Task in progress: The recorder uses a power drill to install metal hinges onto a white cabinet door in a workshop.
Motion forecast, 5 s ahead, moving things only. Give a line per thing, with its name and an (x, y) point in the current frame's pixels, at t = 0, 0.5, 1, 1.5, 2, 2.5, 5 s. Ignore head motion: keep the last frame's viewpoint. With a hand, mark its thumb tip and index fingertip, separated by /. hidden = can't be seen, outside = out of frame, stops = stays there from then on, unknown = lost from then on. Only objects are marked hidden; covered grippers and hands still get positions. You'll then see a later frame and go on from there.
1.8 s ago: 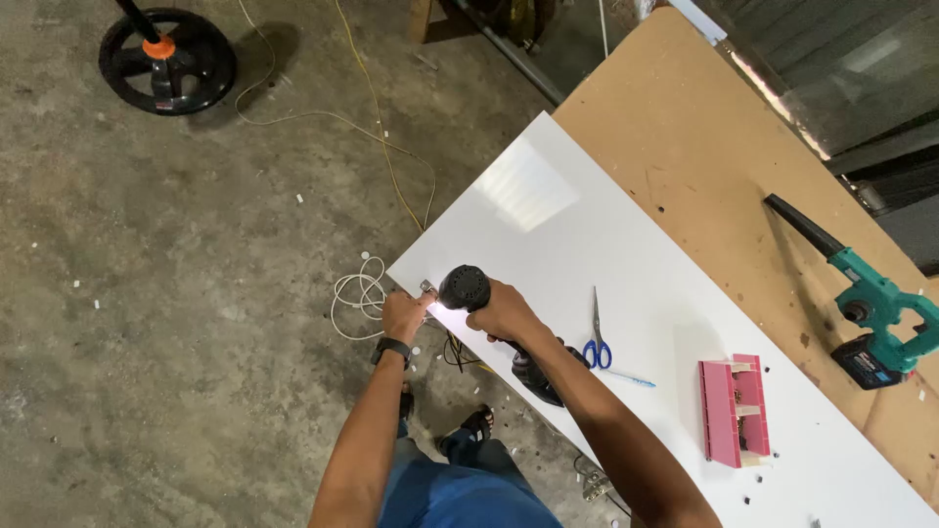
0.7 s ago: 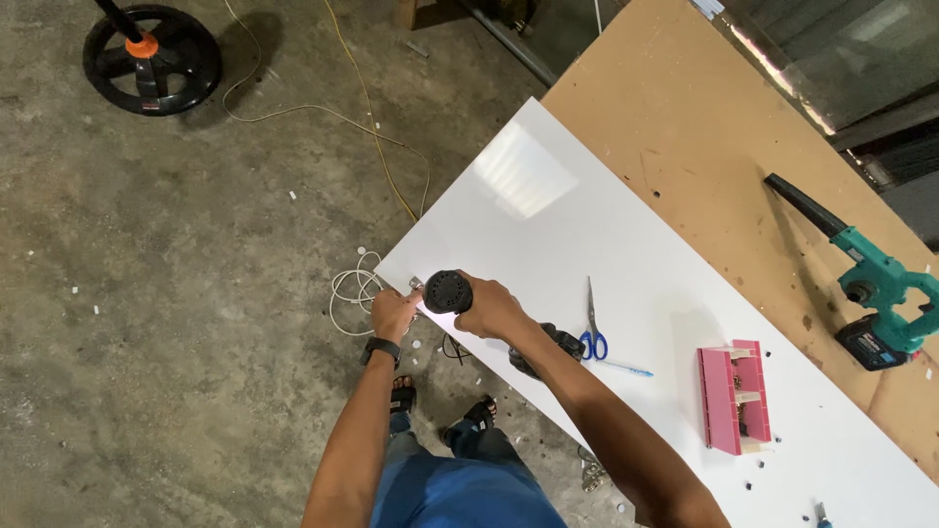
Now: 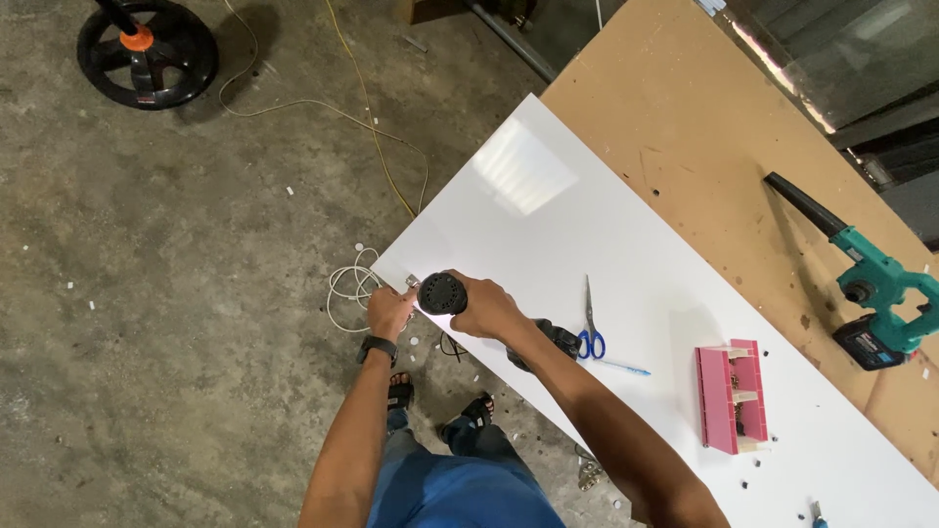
left hand: (418, 289)/(408, 309) (421, 290)/(406, 311) (418, 289)/(409, 306) (418, 290)/(408, 310) (413, 291)/(409, 307) (406, 289)/(404, 294) (657, 332)/(653, 340)
right hand: (460, 323)/(441, 276) (460, 326)/(440, 282) (459, 326)/(440, 279) (459, 322)/(442, 284) (461, 323)/(447, 280) (491, 338)/(470, 279) unknown

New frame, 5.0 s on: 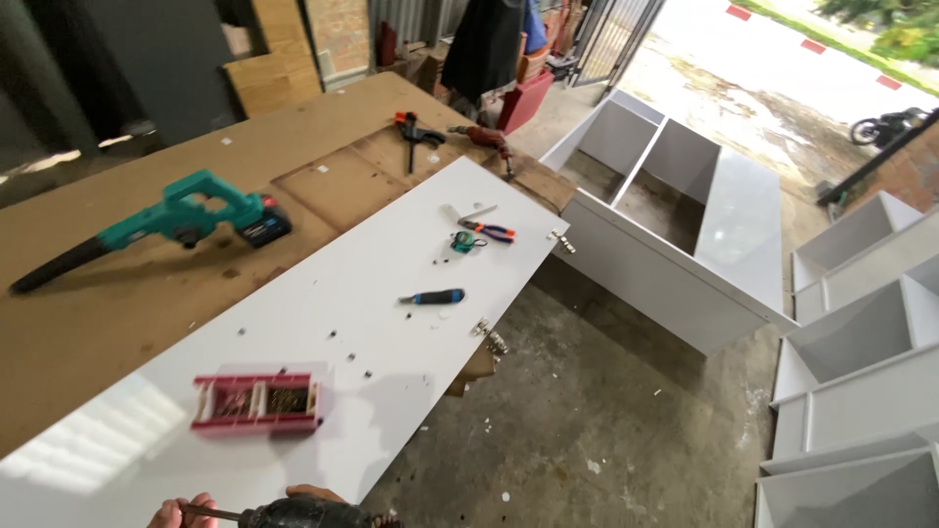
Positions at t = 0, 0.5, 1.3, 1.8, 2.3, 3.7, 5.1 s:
left hand: (164, 486)/(181, 486) outside outside outside outside outside outside

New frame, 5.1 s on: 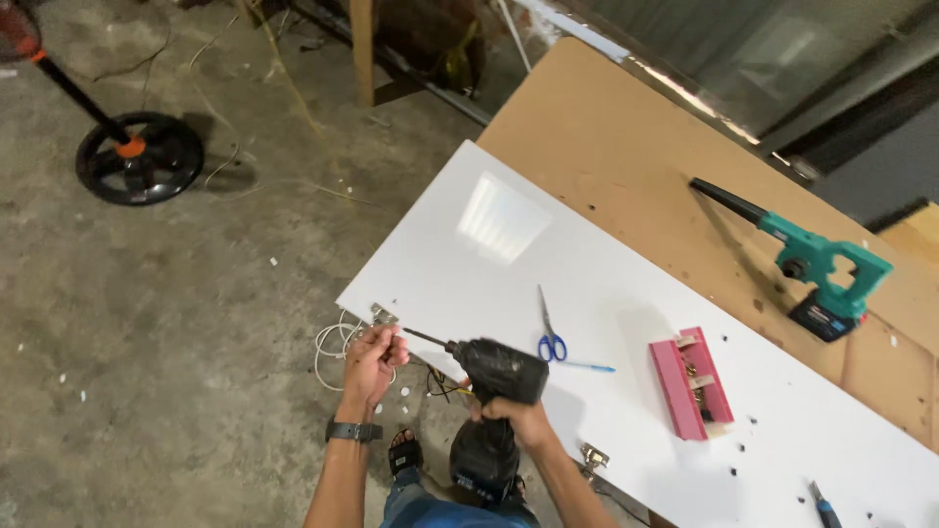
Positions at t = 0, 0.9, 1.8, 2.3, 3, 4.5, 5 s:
black cordless drill: (494, 399) outside (717, 519) (699, 508) (687, 495) (671, 475) (673, 473)
left hand: (385, 334)/(393, 330) (605, 447)/(606, 448) (583, 440)/(569, 466) (587, 441)/(578, 470) (583, 437)/(574, 468) (571, 430)/(566, 453) (574, 430)/(563, 454)
right hand: (490, 414)/(467, 383) outside/(711, 489) (705, 523)/(692, 505) (681, 505)/(676, 493) (673, 496)/(668, 481) (676, 492)/(639, 445) (679, 492)/(641, 442)

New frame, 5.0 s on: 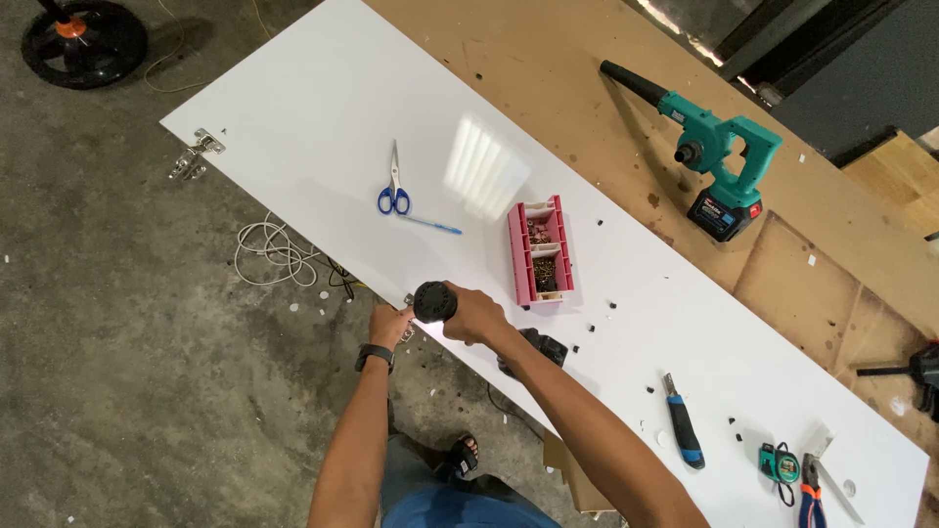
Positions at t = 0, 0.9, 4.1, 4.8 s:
black cordless drill: (461, 318) (458, 321) hidden (483, 328)
left hand: (420, 307)/(403, 328) (405, 309)/(401, 311) (583, 335)/(581, 340) (408, 308)/(390, 310)

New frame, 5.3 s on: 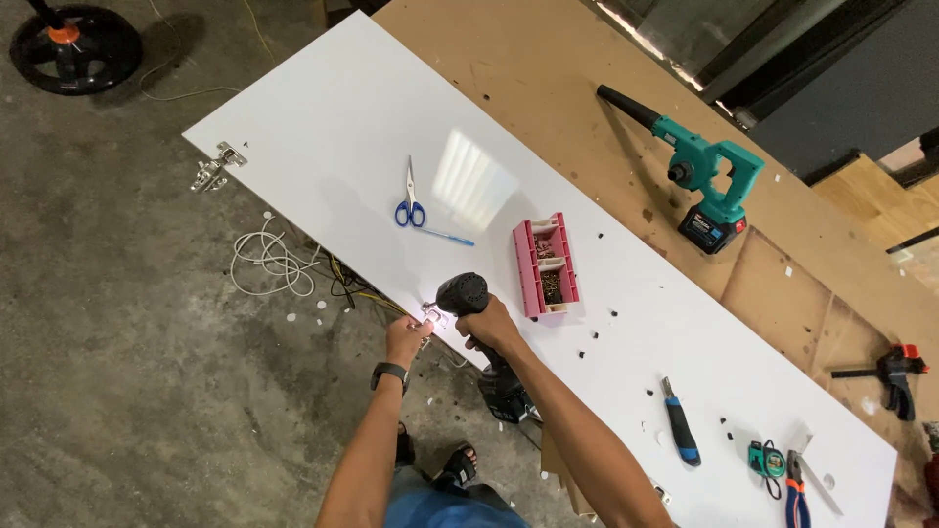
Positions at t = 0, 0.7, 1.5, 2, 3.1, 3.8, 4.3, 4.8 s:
black cordless drill: (475, 327) (468, 311) (463, 307) (464, 308) (463, 312) (662, 455) (709, 476) (692, 471)
left hand: (431, 323)/(421, 331) (433, 312)/(420, 333) (434, 313)/(426, 326) (432, 312)/(421, 325) (432, 316)/(425, 320) (492, 248)/(498, 243) (536, 249)/(536, 255) (596, 265)/(598, 269)
right hand: (461, 326)/(464, 317) (453, 319)/(444, 290) (456, 318)/(440, 281) (455, 319)/(441, 282) (456, 322)/(444, 287) (646, 450)/(657, 427) (684, 469)/(717, 444) unknown

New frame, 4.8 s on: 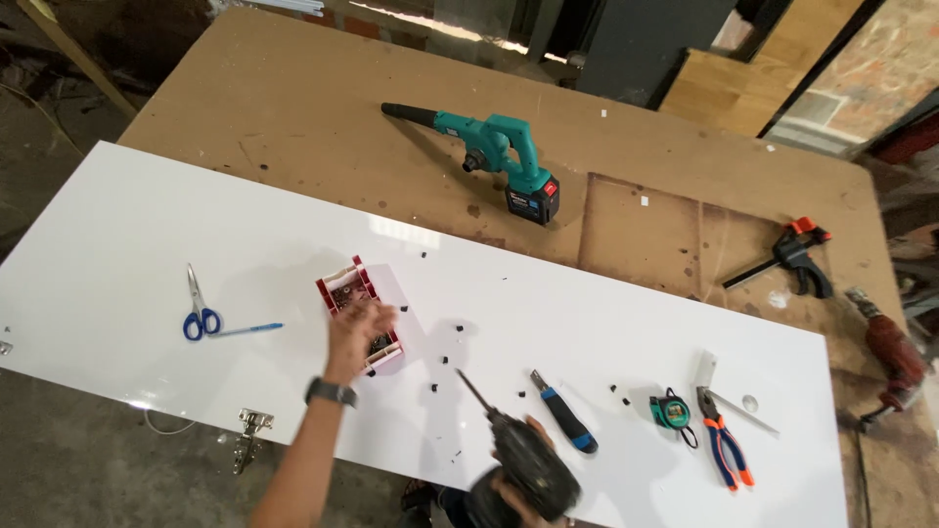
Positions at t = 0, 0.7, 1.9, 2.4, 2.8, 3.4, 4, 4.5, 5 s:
black cordless drill: (541, 481) (482, 498) outside outside outside outside outside outside (617, 518)
left hand: (371, 303)/(377, 305) (406, 374)/(410, 387) (320, 291)/(321, 286) (297, 268)/(301, 262) (291, 282)/(297, 276) (490, 502)/outside (534, 484)/(529, 507) (530, 475)/(529, 485) (530, 470)/(529, 480)

